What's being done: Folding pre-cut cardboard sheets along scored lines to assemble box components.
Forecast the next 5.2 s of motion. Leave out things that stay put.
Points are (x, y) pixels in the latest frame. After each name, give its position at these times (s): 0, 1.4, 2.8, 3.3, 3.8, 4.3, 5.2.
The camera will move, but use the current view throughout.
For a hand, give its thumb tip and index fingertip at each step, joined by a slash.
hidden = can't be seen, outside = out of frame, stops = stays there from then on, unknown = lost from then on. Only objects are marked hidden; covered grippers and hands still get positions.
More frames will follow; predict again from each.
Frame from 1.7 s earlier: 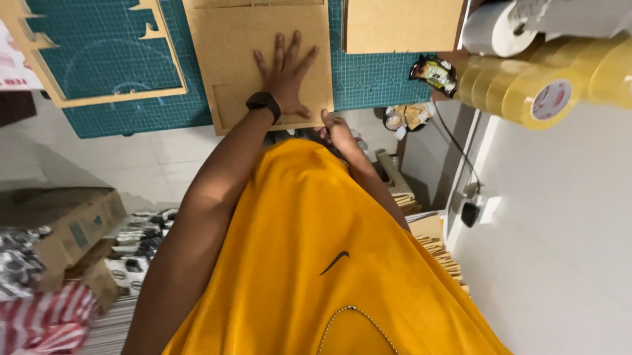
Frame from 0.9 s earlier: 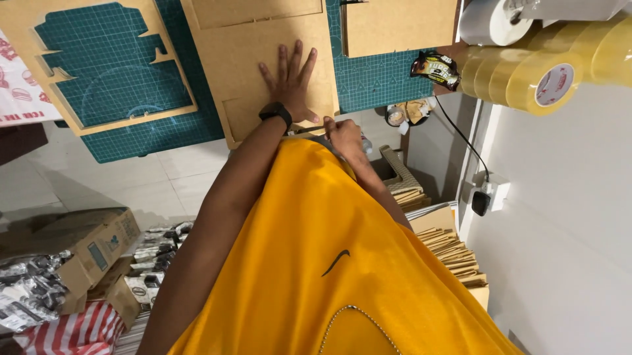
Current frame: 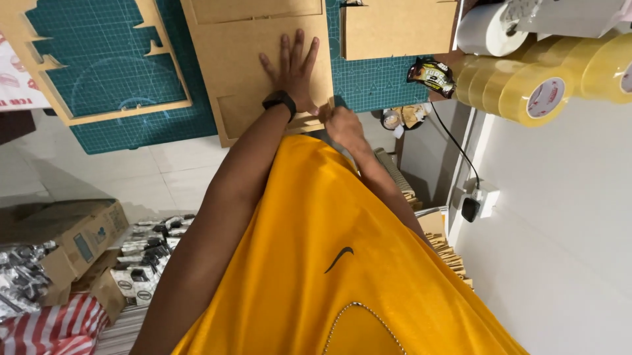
die-cut cardboard outer frame: (259, 30) (266, 33) (264, 38) (266, 53) (267, 43) (265, 36) (262, 38)
notched cardboard box blank: (267, 81) (273, 87) (277, 92) (278, 90) (282, 91) (279, 87) (276, 91)
left hand: (320, 115)/(316, 39) (217, 70)/(205, 54) (219, 63)/(217, 63) (222, 86)/(212, 90) (223, 87)/(215, 89) (224, 92)/(217, 95) (233, 108)/(231, 115)
right hand: (323, 106)/(326, 125) (311, 79)/(335, 65) (222, 62)/(242, 78) (223, 87)/(243, 101) (224, 86)/(240, 101) (229, 90)/(243, 101) (230, 94)/(240, 104)

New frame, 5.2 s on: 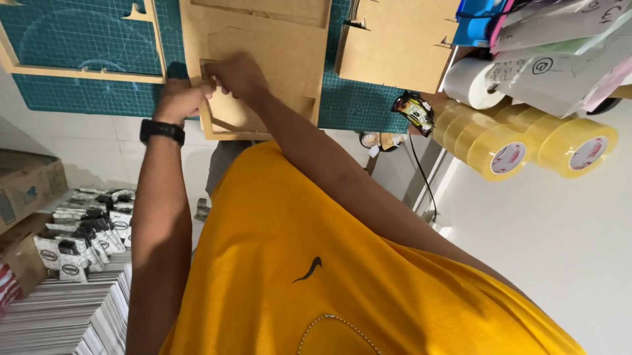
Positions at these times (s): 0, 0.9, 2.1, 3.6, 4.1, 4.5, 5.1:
left hand: (210, 90)/(206, 96) (218, 84)/(213, 88) (211, 61)/(180, 49) (208, 60)/(197, 47) (201, 61)/(194, 49) (283, 57)/(242, 6) (312, 53)/outside
right hand: (209, 75)/(219, 89) (216, 73)/(220, 84) (229, 59)/(237, 80) (323, 67)/(329, 49) (316, 54)/(324, 53) (312, 54)/(329, 59) (315, 60)/(317, 54)

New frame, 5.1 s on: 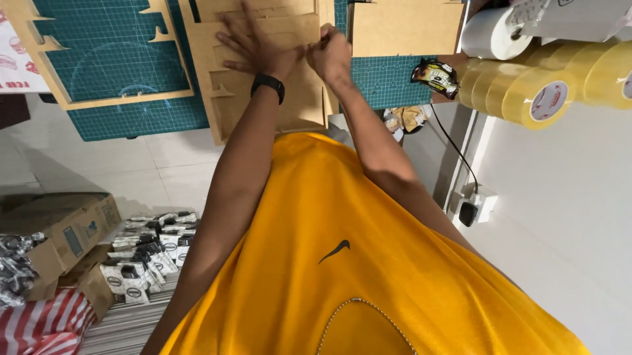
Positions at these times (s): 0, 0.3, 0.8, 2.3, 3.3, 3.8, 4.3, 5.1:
die-cut cardboard outer frame: (257, 22) (257, 20) (254, 21) (255, 39) (258, 25) (253, 24) stops
left hand: (312, 46)/(238, 4) (307, 46)/(234, 5) (310, 47)/(236, 5) (314, 65)/(254, 22) (316, 71)/(251, 15) (309, 69)/(251, 17) (315, 71)/(254, 17) (307, 71)/(259, 17)
right hand: (316, 51)/(316, 44) (305, 46)/(316, 47) (307, 37)/(317, 27) (316, 64)/(322, 61) (305, 79)/(323, 85) (310, 79)/(314, 83) (302, 81)/(328, 92) (303, 81)/(311, 95)

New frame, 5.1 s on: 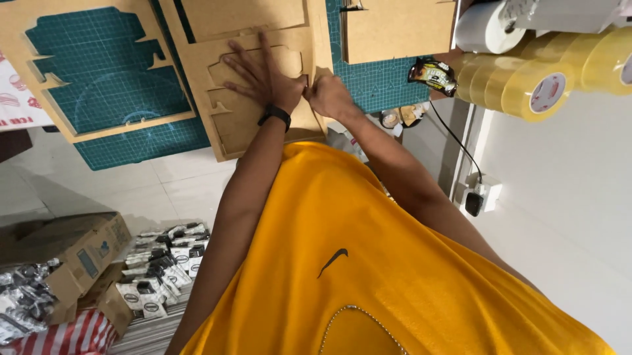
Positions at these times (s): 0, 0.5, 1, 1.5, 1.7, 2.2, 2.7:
left hand: (308, 78)/(258, 31) (303, 90)/(273, 38) (314, 93)/(280, 44) (320, 101)/(281, 45) (287, 93)/(271, 48) (300, 63)/(245, 37) (301, 64)/(245, 36)
right hand: (306, 89)/(315, 102) (313, 90)/(323, 92) (314, 80)/(311, 98) (317, 81)/(317, 94) (315, 70)/(327, 89) (303, 66)/(313, 72) (316, 54)/(306, 67)

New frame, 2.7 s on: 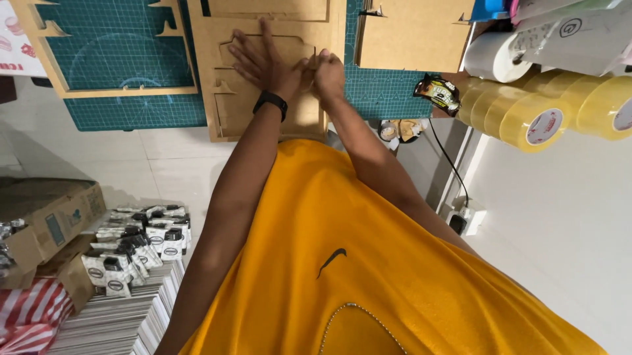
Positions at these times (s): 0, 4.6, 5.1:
die-cut cardboard outer frame: (267, 27) outside outside
right hand: (326, 52)/(315, 63) outside outside

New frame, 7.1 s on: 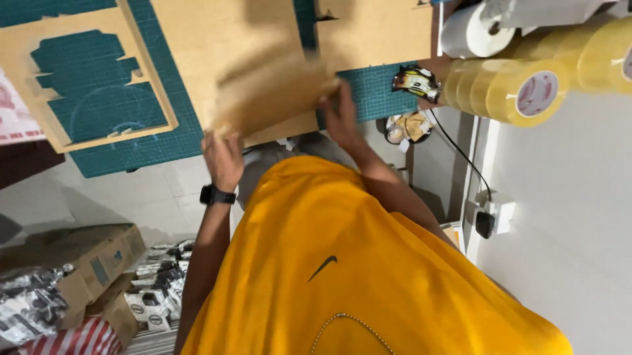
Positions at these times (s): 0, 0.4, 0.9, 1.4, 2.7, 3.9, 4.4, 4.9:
notched cardboard box blank: (275, 95) (371, 36) (376, 31) stops
large pre-cut cardboard sheet: (227, 39) (227, 39) (227, 39) (249, 70) (254, 99) (249, 69) (249, 81) (254, 86)
left hand: (238, 135)/(226, 129) (332, 44)/(314, 56) (224, 115)/(198, 105) (222, 137)/(212, 136) (218, 130)/(217, 124) (223, 135)/(221, 139) (227, 122)/(223, 129) (228, 136)/(222, 134)
right hand: (325, 96)/(330, 78) (428, 30)/(444, 14) (344, 84)/(344, 73) (303, 117)/(310, 96) (278, 106)/(276, 104) (231, 133)/(241, 132) (223, 127)/(239, 127) (241, 128)/(251, 120)

